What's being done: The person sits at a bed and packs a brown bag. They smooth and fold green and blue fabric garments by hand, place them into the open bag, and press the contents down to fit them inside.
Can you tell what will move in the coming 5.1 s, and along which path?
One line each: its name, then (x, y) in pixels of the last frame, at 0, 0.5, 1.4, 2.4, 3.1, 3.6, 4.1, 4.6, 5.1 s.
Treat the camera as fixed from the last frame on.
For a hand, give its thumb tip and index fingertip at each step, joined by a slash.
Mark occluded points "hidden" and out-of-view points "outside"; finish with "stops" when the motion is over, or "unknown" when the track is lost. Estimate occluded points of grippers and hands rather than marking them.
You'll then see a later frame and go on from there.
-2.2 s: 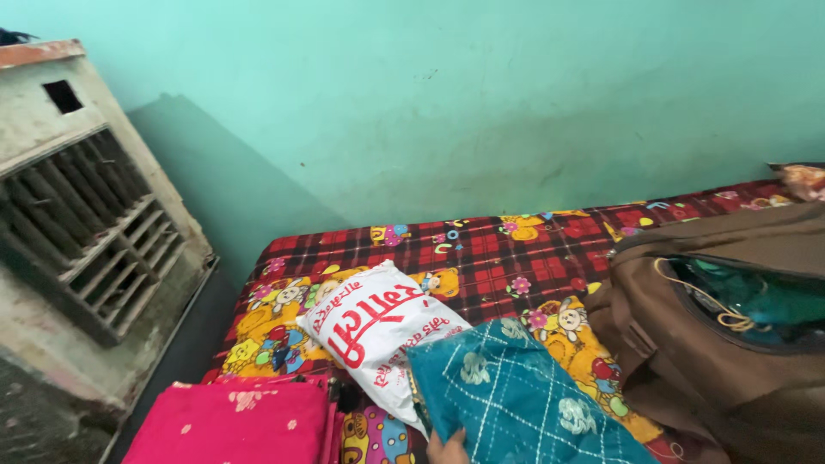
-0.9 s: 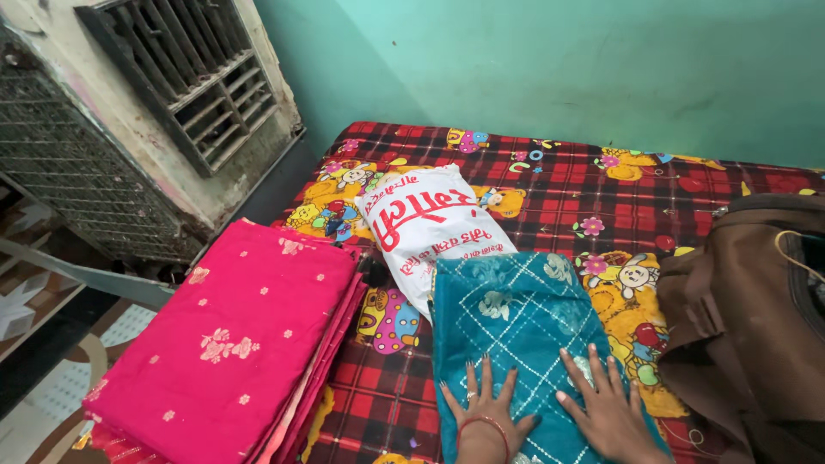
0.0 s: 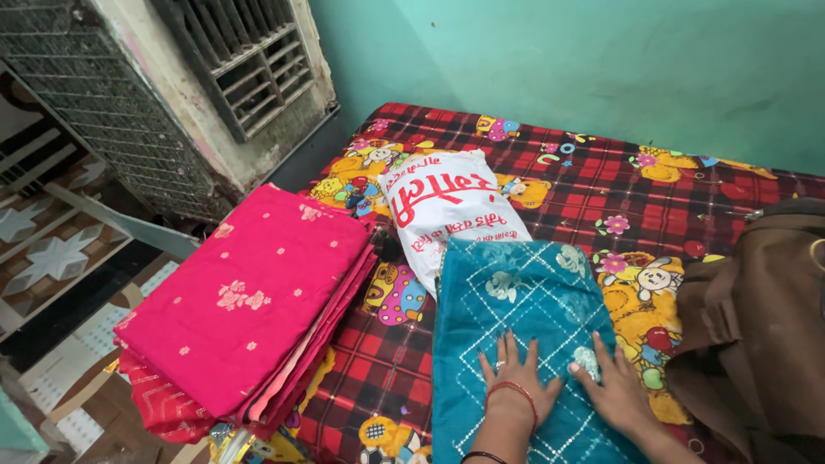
teal patterned saree with gold border: (526, 354) (530, 344) (515, 331) (503, 285) outside outside outside outside outside
left hand: (558, 382)/(529, 339) (558, 379)/(523, 337) (582, 340)/(551, 309) (536, 256)/(523, 245) outside outside outside outside outside
right hand: (573, 368)/(600, 333) (580, 356)/(617, 349) (577, 347)/(577, 332) (576, 372)/(579, 322) unknown

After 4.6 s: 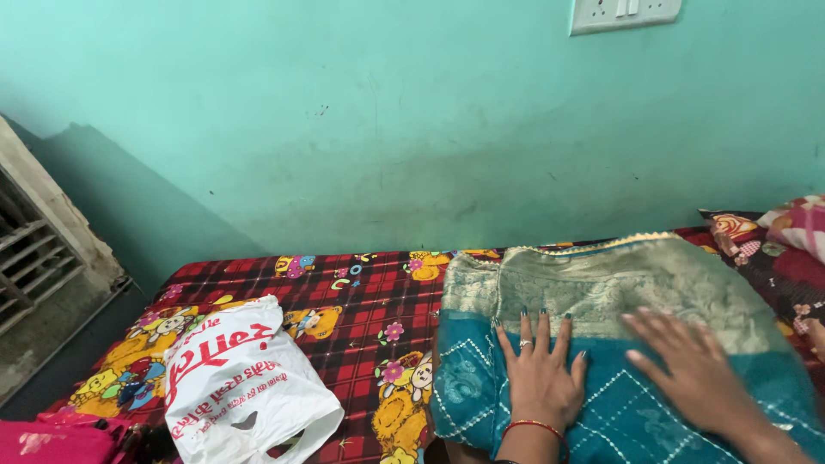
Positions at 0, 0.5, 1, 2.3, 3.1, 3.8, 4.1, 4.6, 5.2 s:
teal patterned saree with gold border: (616, 354) (621, 348) (606, 346) (605, 340) (613, 334) (598, 336) (600, 334) (614, 330) (600, 320)
left hand: (584, 355)/(564, 316) (590, 345)/(560, 330) (571, 352)/(548, 317) (579, 355)/(545, 319) (579, 356)/(548, 320) (533, 338)/(504, 311) (521, 335)/(501, 306) (520, 312)/(493, 293) (452, 296)/(445, 291)
right hand: (636, 365)/(628, 315) (603, 346)/(607, 311) (594, 345)/(586, 305) (602, 348)/(601, 311) (606, 345)/(605, 311) (595, 345)/(598, 317) (595, 341)/(599, 314) (552, 329)/(556, 297) (528, 329)/(540, 293)

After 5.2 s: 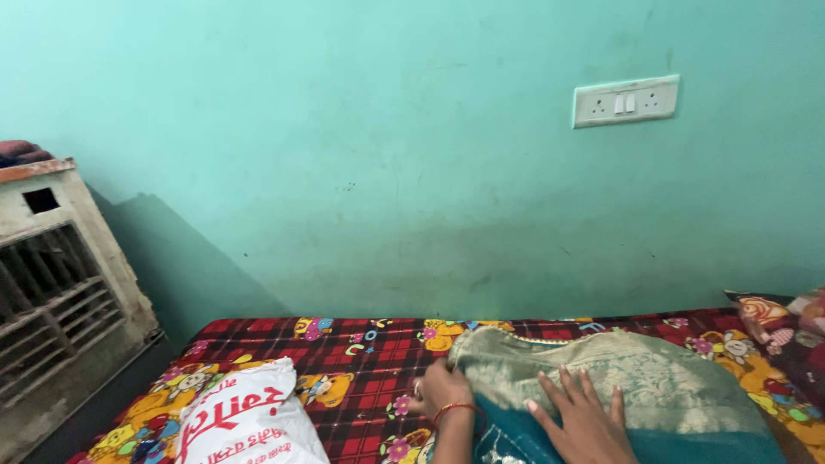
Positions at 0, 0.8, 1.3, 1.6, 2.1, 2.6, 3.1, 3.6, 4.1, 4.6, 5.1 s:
teal patterned saree with gold border: (606, 406) (604, 419) (602, 414) (603, 410) (608, 412) (596, 410) (607, 424) (622, 455) (608, 452) (619, 454) (617, 447)
left hand: (459, 369)/(453, 363) (558, 408)/(533, 378) (531, 408)/(503, 374) (607, 402)/(575, 359) (632, 429)/(590, 380) (624, 432)/(582, 381) (625, 424)/(585, 375) (598, 443)/(581, 402) outside/(566, 419) outside/(572, 421) outside/(588, 437)
right hand: (533, 410)/(546, 373) (619, 395)/(621, 364) (619, 413)/(645, 383) (621, 420)/(634, 382) (649, 410)/(658, 372) (639, 393)/(661, 363) (645, 440)/(651, 397) outside/(622, 427) outside/(588, 440) outside/(565, 457) outside

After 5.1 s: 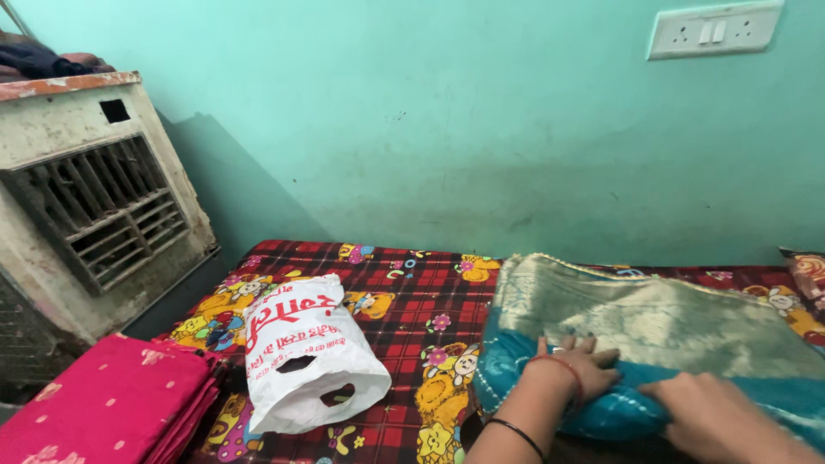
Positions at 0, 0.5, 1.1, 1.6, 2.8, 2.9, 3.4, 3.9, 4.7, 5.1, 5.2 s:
teal patterned saree with gold border: (651, 361) (678, 378) (664, 357) (668, 366) (674, 370) (676, 367) (687, 370) (694, 364) (695, 358) (708, 355) (709, 347)
left hand: (622, 377)/(621, 353) (576, 311)/(582, 309) (651, 313)/(642, 279) (642, 329)/(634, 301) (617, 334)/(597, 302) (618, 334)/(597, 301) (622, 333)/(599, 301) (618, 330)/(596, 299) (598, 340)/(587, 309) (614, 367)/(590, 320) (622, 381)/(597, 323)
right hand: (687, 426)/(647, 397) (734, 365)/(719, 349) (667, 305)/(662, 280) (653, 337)/(652, 305) (678, 357)/(684, 323) (680, 355)/(685, 322) (697, 348)/(690, 324) (637, 376)/(645, 331) (623, 390)/(611, 343) (658, 382)/(619, 324) (677, 367)/(630, 314)

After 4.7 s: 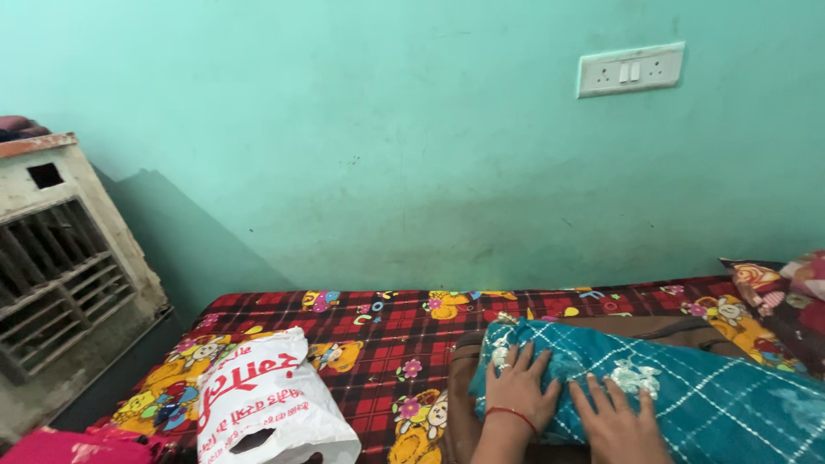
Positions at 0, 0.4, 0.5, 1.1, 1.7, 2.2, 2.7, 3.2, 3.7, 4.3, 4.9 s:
teal patterned saree with gold border: (651, 393) (660, 391) (660, 383) (670, 319) (636, 408) (627, 414) (609, 420) (603, 421) (603, 419) (590, 410) (579, 404)
brown travel bag with grey-lined flap: (619, 406) (619, 406) (619, 406) (601, 399) (635, 346) (600, 348) (600, 348) (600, 348) (583, 345) (580, 339) (604, 339)
left hand: (558, 381)/(546, 348) (573, 411)/(548, 362) (582, 426)/(553, 365) (539, 345)/(538, 332) (541, 268)/(539, 260) (617, 335)/(639, 312) (605, 390)/(587, 351) (608, 404)/(588, 357) (609, 408)/(588, 359) (613, 414)/(592, 361) (612, 413)/(591, 370)
right hand: (588, 430)/(573, 381) (619, 420)/(576, 363) (635, 404)/(585, 352) (733, 363)/(744, 304) (572, 452)/(557, 409) outside/(548, 448) (621, 429)/(607, 421) (608, 347)/(624, 341) (580, 337)/(618, 340) (592, 331)/(604, 317) (648, 246)/(640, 232)

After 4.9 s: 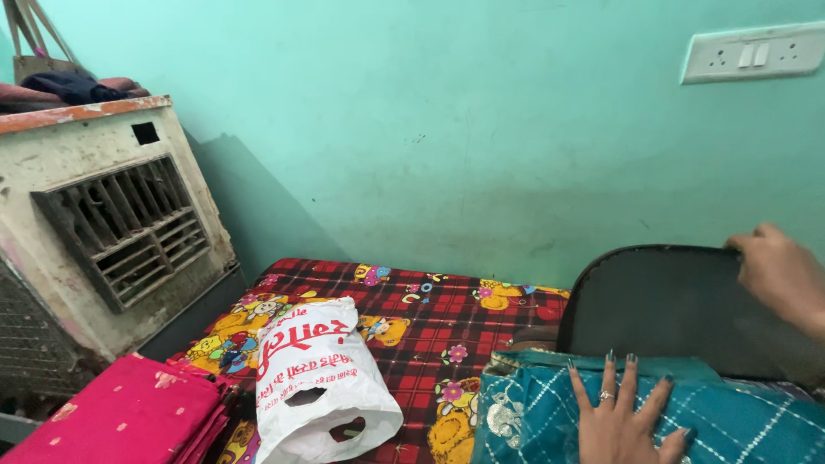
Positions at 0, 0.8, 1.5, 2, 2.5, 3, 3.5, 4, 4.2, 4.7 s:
teal patterned saree with gold border: (644, 419) (626, 404) (637, 402) (637, 402) (637, 402) (637, 402) (659, 449) (670, 461) outside outside
brown travel bag with grey-lined flap: (683, 354) (664, 350) (673, 351) (678, 363) (690, 368) stops
left hand: (684, 435)/(663, 386) (670, 426)/(653, 389) (565, 313)/(557, 321) (554, 306)/(546, 323) (585, 318)/(544, 291) (638, 346)/(608, 311) (659, 397)/(634, 359) (664, 428)/(641, 382) (661, 420)/(638, 378) (653, 415)/(631, 375)
right hand: (745, 258)/(736, 241) (713, 375)/(696, 347) (735, 330)/(776, 319) (758, 311)/(775, 318) (748, 310)/(765, 306) (721, 340)/(715, 311) (680, 408)/(666, 374) (683, 420)/(687, 380) (687, 451)/(697, 402) outside/(687, 463)

